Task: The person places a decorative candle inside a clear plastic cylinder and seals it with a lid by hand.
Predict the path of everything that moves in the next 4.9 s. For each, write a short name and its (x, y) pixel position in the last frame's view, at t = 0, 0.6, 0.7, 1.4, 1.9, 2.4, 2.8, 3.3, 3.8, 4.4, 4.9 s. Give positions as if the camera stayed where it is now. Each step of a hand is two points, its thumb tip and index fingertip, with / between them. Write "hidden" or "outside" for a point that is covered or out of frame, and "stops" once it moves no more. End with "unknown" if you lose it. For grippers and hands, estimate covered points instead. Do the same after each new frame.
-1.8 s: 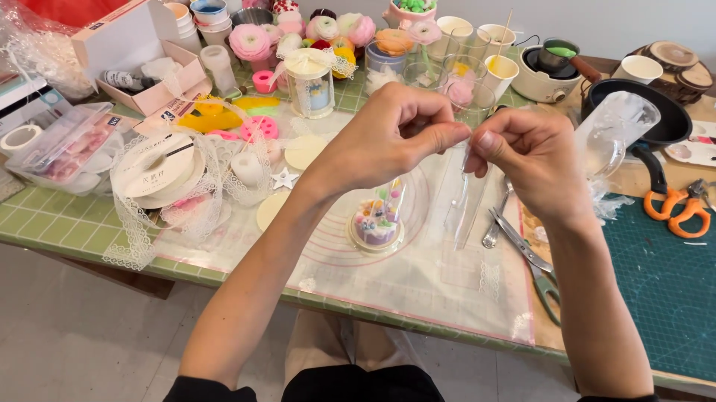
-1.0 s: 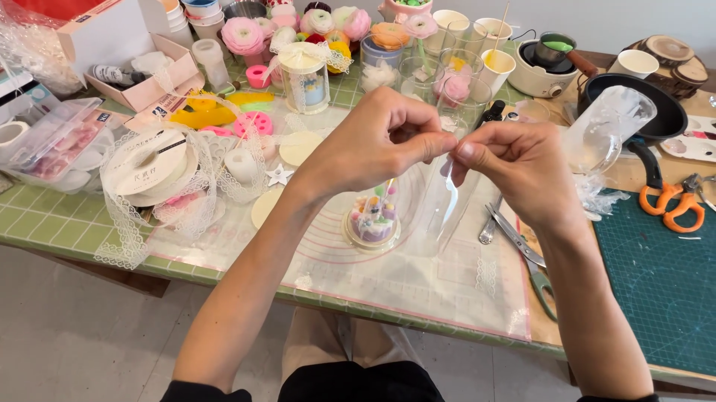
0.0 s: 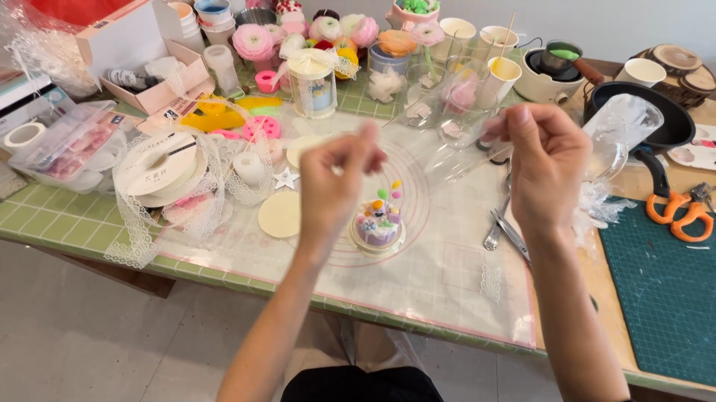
clear plastic cylinder sleeve: (436, 140) (417, 171) (420, 164) (404, 158) (340, 151) (351, 160) (353, 163) (350, 163) (328, 262) (274, 309) (280, 302)
left hand: (372, 133)/(380, 160) (401, 161)/(401, 180) (403, 163)/(400, 180) (389, 175)/(385, 183) (320, 156)/(338, 160) (321, 162)/(330, 173) (327, 168)/(338, 177) (333, 183)/(346, 181) (199, 289)/(224, 219) (272, 280)/(265, 283) (277, 267)/(266, 273)
right hand: (522, 111)/(507, 112) (444, 204)/(438, 193) (446, 203)/(441, 188) (464, 155)/(453, 169) (374, 147)/(367, 144) (393, 178)/(380, 167) (404, 169)/(390, 164) (405, 163)/(396, 165) (374, 205)/(365, 209) (278, 266)/(271, 261) (287, 256)/(288, 251)

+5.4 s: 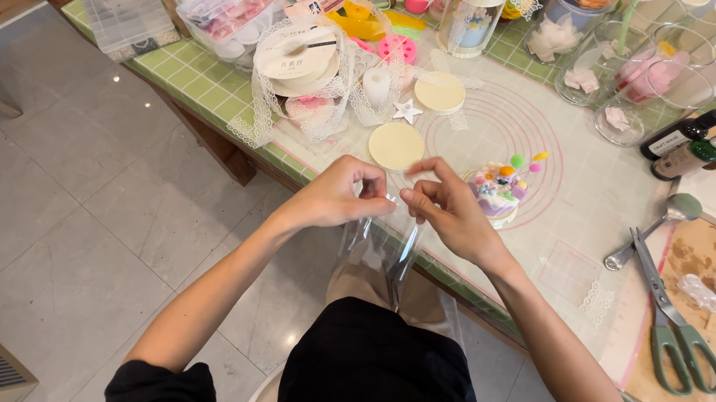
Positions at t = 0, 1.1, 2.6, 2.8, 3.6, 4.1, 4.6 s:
clear plastic cylinder sleeve: (378, 243) (381, 256) (390, 260) (394, 257) (384, 259) (390, 267) (388, 267)
left hand: (392, 211)/(371, 213) (390, 230)/(362, 216) (401, 220)/(398, 195) (402, 223)/(405, 195) (404, 203)/(395, 202) (414, 211)/(402, 207) (415, 215)/(403, 210)
right hand: (405, 192)/(407, 180) (392, 210)/(409, 185) (413, 198)/(409, 215) (416, 193)/(412, 211) (421, 212)/(409, 223) (427, 210)/(418, 226) (427, 209)/(416, 225)

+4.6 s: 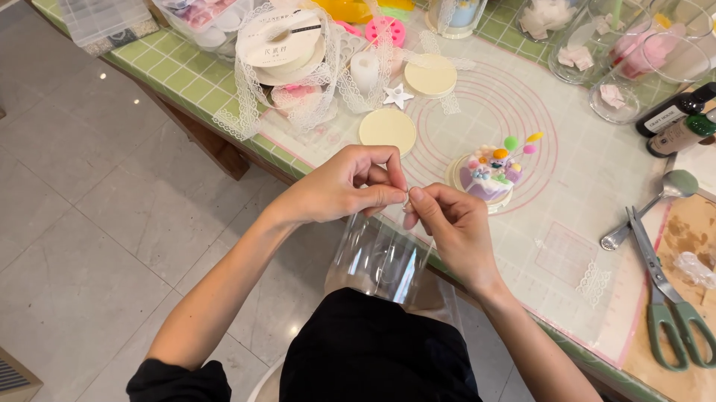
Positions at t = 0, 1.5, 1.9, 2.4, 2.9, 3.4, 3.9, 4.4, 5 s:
clear plastic cylinder sleeve: (379, 255) (584, 146) (612, 90) (467, 103) (468, 103) (530, 104) (530, 133) (523, 144) (516, 149)
left hand: (404, 200)/(392, 195) (603, 178)/(597, 165) (626, 145)/outside (461, 108)/(425, 9) (463, 119)/(429, 18) (539, 129)/(516, 2) (552, 154)/(550, 32) (538, 164)/(536, 52) (531, 176)/(529, 69)
right hand: (417, 193)/(407, 211) (524, 208)/(642, 53) (602, 166)/outside (558, 138)/(552, 131) (540, 137)/(543, 135) (589, 125)/(545, 131) (591, 157)/(540, 160) (580, 166)/(537, 142) (576, 169)/(527, 154)

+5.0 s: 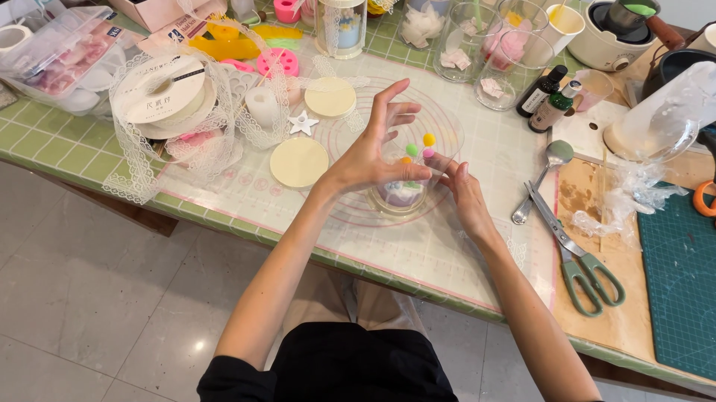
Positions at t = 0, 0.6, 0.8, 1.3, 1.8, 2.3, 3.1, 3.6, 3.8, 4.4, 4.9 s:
clear plastic cylinder sleeve: (412, 154) (411, 159) (411, 160) (409, 164) (404, 168) stops
left hand: (426, 179)/(403, 81) (421, 193)/(399, 101) (419, 198)/(401, 106) (414, 200)/(395, 110) (403, 209)/(377, 116) (394, 219)/(373, 131) (394, 203)/(360, 126) (397, 216)/(361, 131) (396, 207)/(357, 126) (380, 194)/(373, 156) (403, 204)/(359, 154)
right hand: (466, 162)/(427, 155) (457, 166)/(425, 164) (455, 167)/(424, 166) (406, 213)/(434, 145) (402, 219)/(432, 145) (406, 222)/(431, 148) (409, 221)/(429, 152) (413, 219)/(445, 142) (414, 217)/(443, 144) (438, 209)/(442, 140) (440, 205)/(443, 139)

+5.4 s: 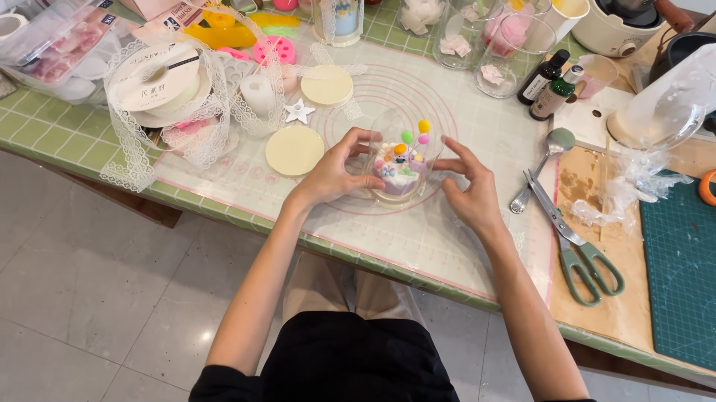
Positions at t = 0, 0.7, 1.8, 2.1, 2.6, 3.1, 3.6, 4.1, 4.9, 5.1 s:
clear plastic cylinder sleeve: (402, 156) (402, 154) (402, 154) (403, 154) (402, 154) (403, 153) (401, 154) (400, 155) (402, 175) (402, 175)
round cream lid: (295, 150) (295, 150) (295, 150) (295, 150) (295, 150) (295, 150) (295, 150) (294, 150) (414, 131) (412, 136)
left hand: (385, 188)/(379, 137) (387, 195)/(378, 136) (386, 197)/(380, 134) (387, 199)/(378, 133) (385, 201)/(371, 128) (382, 204)/(363, 126) (375, 198)/(350, 117) (302, 179)/(295, 110) (378, 171)/(444, 75) (373, 172)/(443, 86)
right hand: (451, 183)/(448, 132) (407, 202)/(436, 132) (406, 202)/(426, 138) (407, 205)/(425, 141) (408, 208)/(426, 142) (408, 209)/(429, 138) (407, 209)/(429, 137) (408, 210)/(430, 138) (416, 190)/(460, 125) (411, 195)/(464, 122)

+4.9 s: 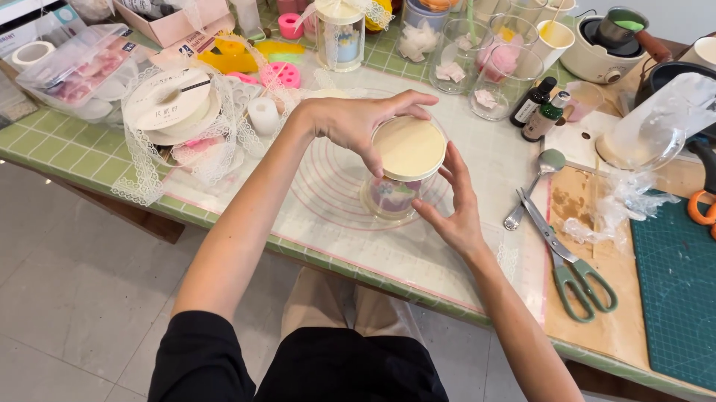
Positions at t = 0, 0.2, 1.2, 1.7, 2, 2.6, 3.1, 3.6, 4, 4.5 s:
left hand: (375, 183)/(437, 96) (370, 184)/(436, 106) (387, 191)/(431, 121) (384, 183)/(404, 103) (392, 183)/(402, 110) (396, 185)/(393, 121) (395, 185)/(390, 122) (382, 233)/(363, 139) (383, 225)/(364, 140) (382, 211)/(359, 127)
right hand: (412, 203)/(452, 142) (406, 207)/(456, 139) (403, 203)/(448, 140) (405, 204)/(451, 139) (406, 204)/(448, 142) (445, 177)/(454, 140) (437, 180)/(444, 144) (407, 232)/(442, 153) (409, 224)/(443, 154) (406, 210)/(446, 135)

